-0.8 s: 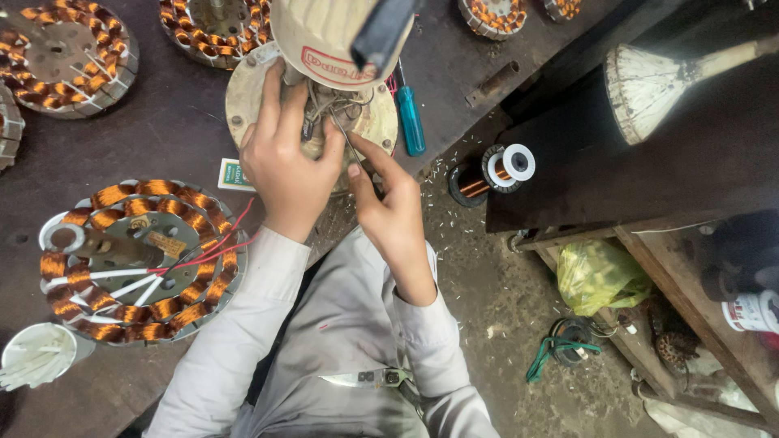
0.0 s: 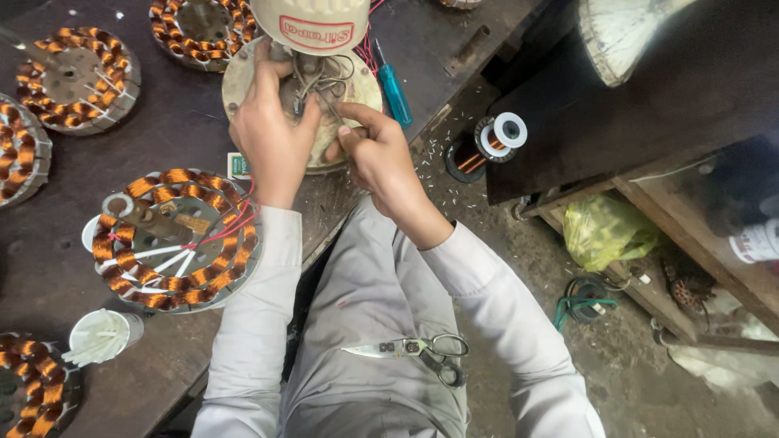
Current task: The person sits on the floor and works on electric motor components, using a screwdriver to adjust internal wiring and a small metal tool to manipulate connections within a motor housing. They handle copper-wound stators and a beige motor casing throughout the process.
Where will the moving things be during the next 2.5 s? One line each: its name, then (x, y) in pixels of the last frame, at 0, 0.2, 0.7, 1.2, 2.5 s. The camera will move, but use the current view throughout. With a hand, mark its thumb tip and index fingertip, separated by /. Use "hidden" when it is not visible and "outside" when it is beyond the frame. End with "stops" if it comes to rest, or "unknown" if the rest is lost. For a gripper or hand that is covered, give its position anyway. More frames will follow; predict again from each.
left hand: (314, 98)/(286, 73) (317, 99)/(290, 78) (313, 100)/(286, 78) (307, 108)/(284, 65) (312, 97)/(286, 51)
right hand: (342, 129)/(334, 108) (347, 135)/(338, 92) (340, 125)/(330, 93) (337, 132)/(323, 96) (346, 137)/(318, 89)

